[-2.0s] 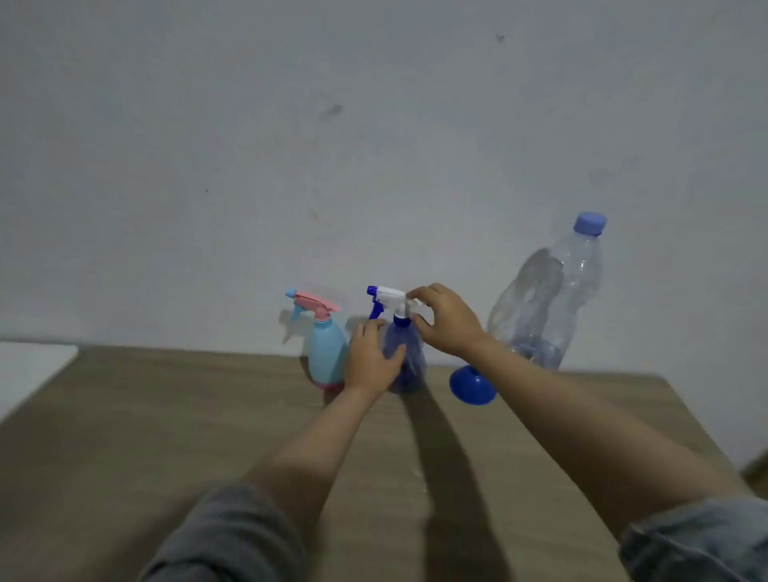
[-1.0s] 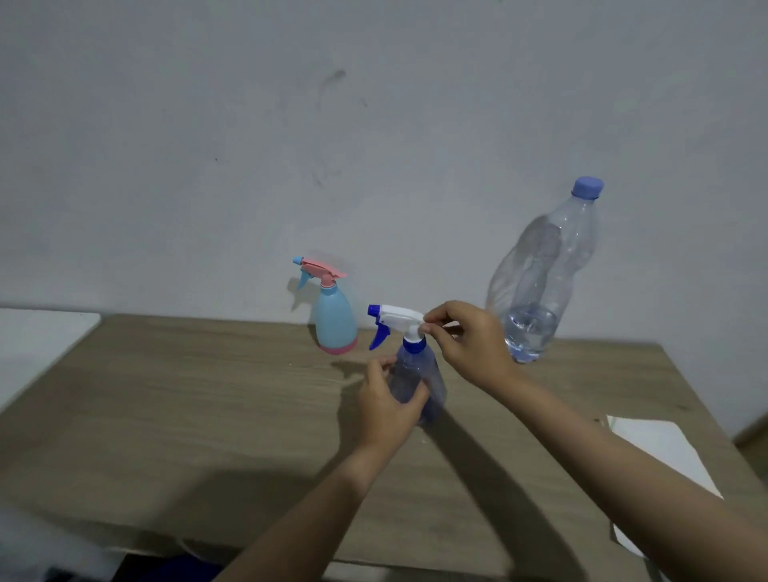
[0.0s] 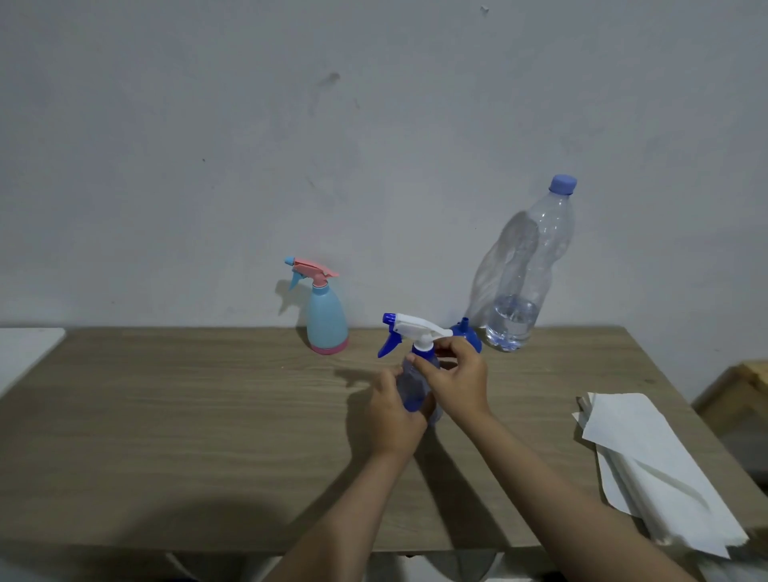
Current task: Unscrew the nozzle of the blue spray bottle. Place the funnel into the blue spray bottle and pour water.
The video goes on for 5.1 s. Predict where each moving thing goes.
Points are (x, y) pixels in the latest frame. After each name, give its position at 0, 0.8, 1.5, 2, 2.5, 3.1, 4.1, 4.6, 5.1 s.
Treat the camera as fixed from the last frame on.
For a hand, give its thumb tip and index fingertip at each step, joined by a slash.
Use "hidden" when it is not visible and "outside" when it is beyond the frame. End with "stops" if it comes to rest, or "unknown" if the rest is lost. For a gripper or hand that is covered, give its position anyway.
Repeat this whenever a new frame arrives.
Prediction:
white and blue spray nozzle: (414, 329) (416, 337) (425, 341) (425, 342) (425, 341) (426, 340) (426, 344) (440, 268) (499, 324)
right hand: (409, 357)/(426, 348) (407, 363)/(424, 341) (419, 359)/(434, 328) (421, 366)/(424, 321) (420, 368)/(428, 320) (425, 362)/(418, 320) (420, 368)/(421, 326) (427, 295)/(450, 250) (495, 352)/(512, 326)

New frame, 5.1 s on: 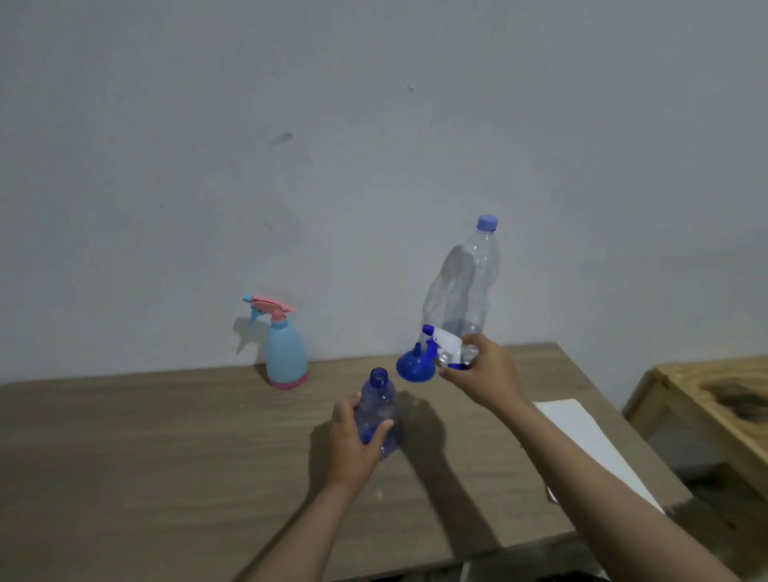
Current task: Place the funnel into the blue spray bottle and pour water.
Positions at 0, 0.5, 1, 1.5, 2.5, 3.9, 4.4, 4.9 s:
white and blue spray nozzle: (445, 344) (444, 420) (452, 422) stops
blue plastic funnel: (415, 365) (415, 365) (421, 355) (411, 348) (393, 330) (381, 356) stops
large clear water bottle: (473, 292) (473, 292) (473, 292) (473, 292) (473, 292) (473, 292) (465, 291) (484, 303)
light blue bottle cap: (487, 223) (487, 223) (487, 223) (487, 223) (487, 223) (487, 223) (484, 225) (511, 236)
left hand: (388, 425)/(361, 405) (390, 425)/(358, 403) (390, 424)/(357, 399) (391, 416)/(361, 389) (389, 424)/(360, 402) (461, 429)/(425, 406) (499, 302)/(458, 278) (517, 294)/(477, 274)
right hand: (443, 369)/(456, 345) (438, 440)/(458, 422) (418, 370)/(410, 336) (412, 376)/(398, 347) (393, 333)/(401, 316) (447, 326)/(456, 305) (478, 238)/(483, 215) (502, 241)/(509, 228)

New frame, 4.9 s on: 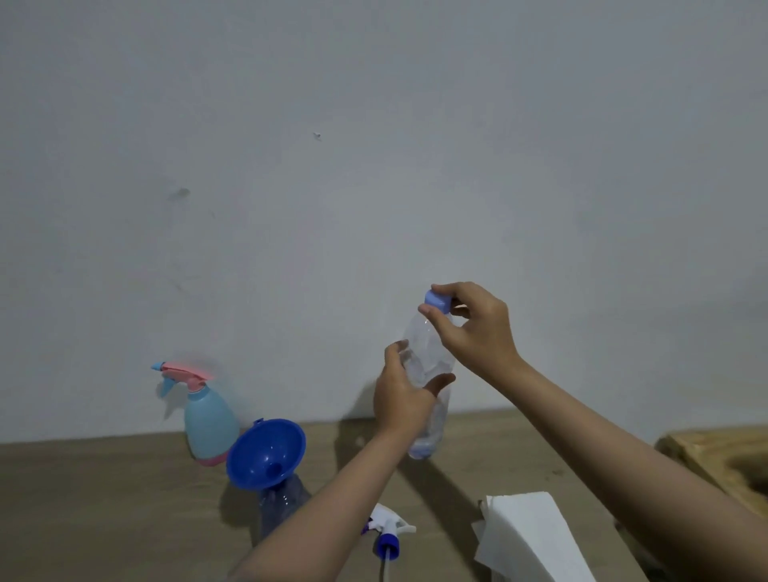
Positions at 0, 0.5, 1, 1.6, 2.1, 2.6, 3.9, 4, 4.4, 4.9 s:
large clear water bottle: (428, 370) (438, 474) (445, 495) (445, 496) (443, 492) (444, 492) (442, 489) (444, 488) (441, 493) (387, 471)
light blue bottle cap: (437, 300) (440, 361) (461, 389) (460, 392) (459, 388) (458, 392) outside outside stops
left hand: (453, 367)/(410, 339) (467, 473)/(417, 417) (478, 508)/(424, 441) (472, 506)/(424, 445) (472, 504)/(422, 442) (471, 503)/(422, 440) (472, 507)/(418, 435) (470, 505)/(408, 425) (319, 481)/(241, 431) (288, 470)/(236, 431)
right hand: (424, 306)/(434, 289) (417, 369)/(432, 347) (426, 391)/(454, 371) (434, 401)/(441, 375) (427, 401)/(443, 372) (463, 396)/(433, 383) outside outside (409, 505)/(504, 429) (353, 454)/(403, 368)

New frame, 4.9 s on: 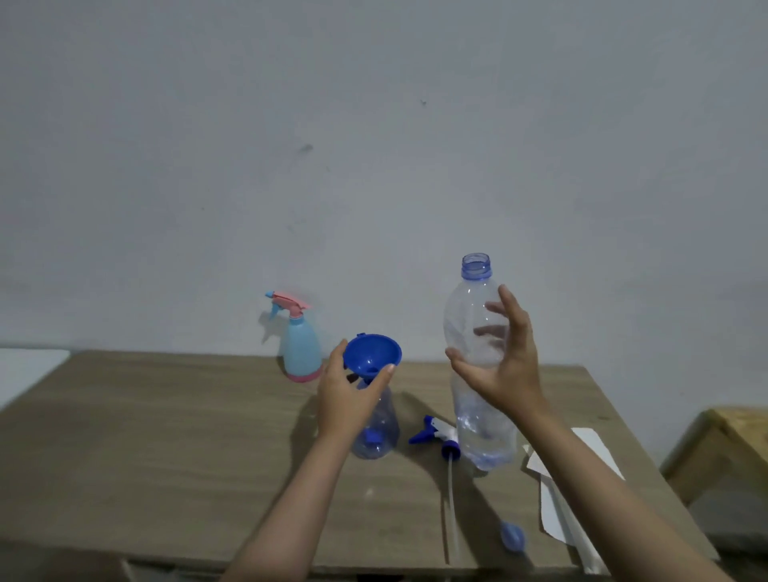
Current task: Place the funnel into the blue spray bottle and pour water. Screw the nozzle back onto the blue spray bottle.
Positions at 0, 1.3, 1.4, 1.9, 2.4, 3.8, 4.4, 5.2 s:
large clear water bottle: (480, 362) (511, 407) (513, 407) (524, 401) (511, 413) (514, 394) (508, 391) (508, 391)
left hand: (393, 366)/(347, 338) (394, 365)/(353, 336) (394, 365)/(353, 336) (394, 364)/(353, 336) (394, 364)/(354, 338) (395, 364)/(353, 340) (393, 363)/(345, 335) (382, 406)/(361, 396)
right hand: (449, 354)/(499, 285) (458, 402)/(412, 333) (457, 401)/(411, 334) (460, 399)/(411, 334) (449, 400)/(408, 327) (479, 390)/(557, 328) (477, 382)/(566, 340) (346, 367)/(354, 328)

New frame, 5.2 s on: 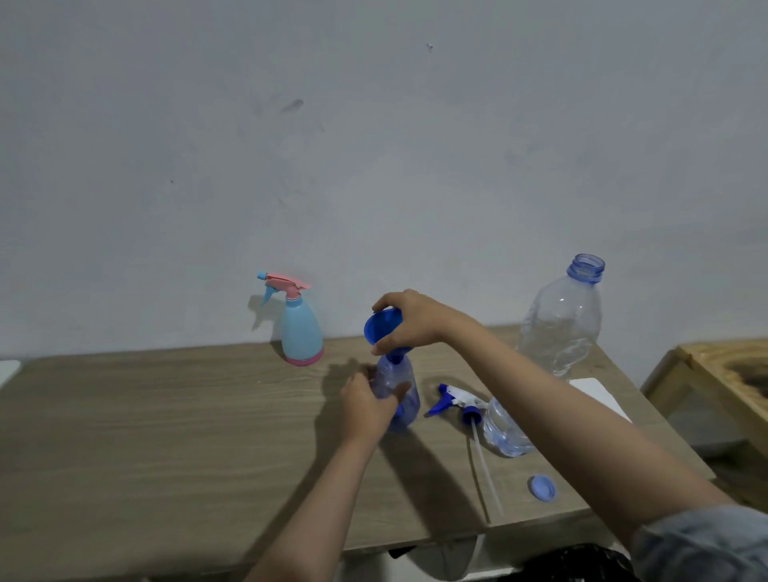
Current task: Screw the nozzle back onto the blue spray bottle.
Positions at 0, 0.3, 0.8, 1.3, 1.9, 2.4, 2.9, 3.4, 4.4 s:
white and blue spray nozzle: (460, 398) (460, 398) (460, 398) (460, 398) (446, 392) (437, 398) (434, 373) (454, 233) (391, 318)
blue plastic funnel: (385, 328) (404, 322) (443, 430) (423, 459) stops
right hand: (373, 348)/(372, 306) (386, 339)/(378, 284) (425, 447)/(453, 416) (401, 485)/(436, 455) (446, 392)/(462, 377) (426, 415)/(447, 393) (419, 375)/(429, 371) (443, 231)/(443, 223) (380, 318)/(384, 309)

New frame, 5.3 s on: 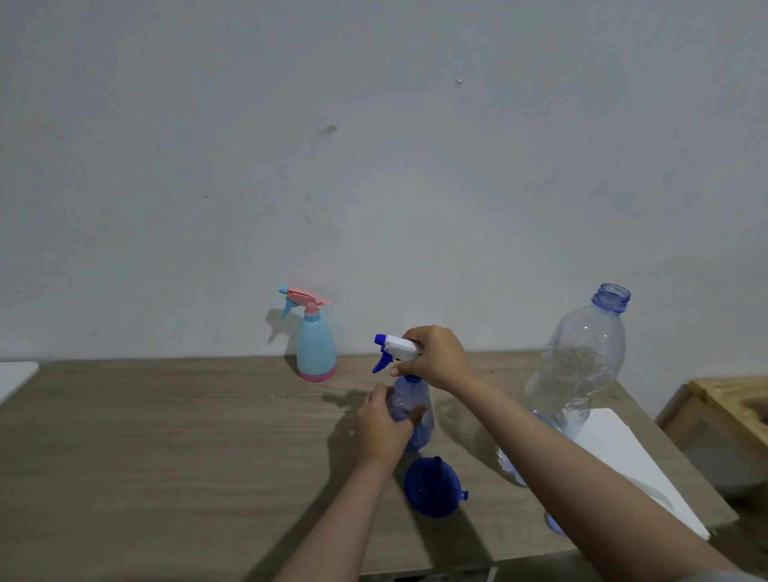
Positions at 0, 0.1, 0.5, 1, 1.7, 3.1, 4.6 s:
white and blue spray nozzle: (398, 348) (398, 347) (404, 352) (404, 352) (416, 353) (404, 346) (412, 343)
right hand: (388, 372)/(401, 356) (388, 374)/(401, 355) (402, 379)/(411, 333) (409, 376)/(408, 363) (405, 383)/(415, 370) (412, 372)/(407, 363) (407, 379)/(412, 364)

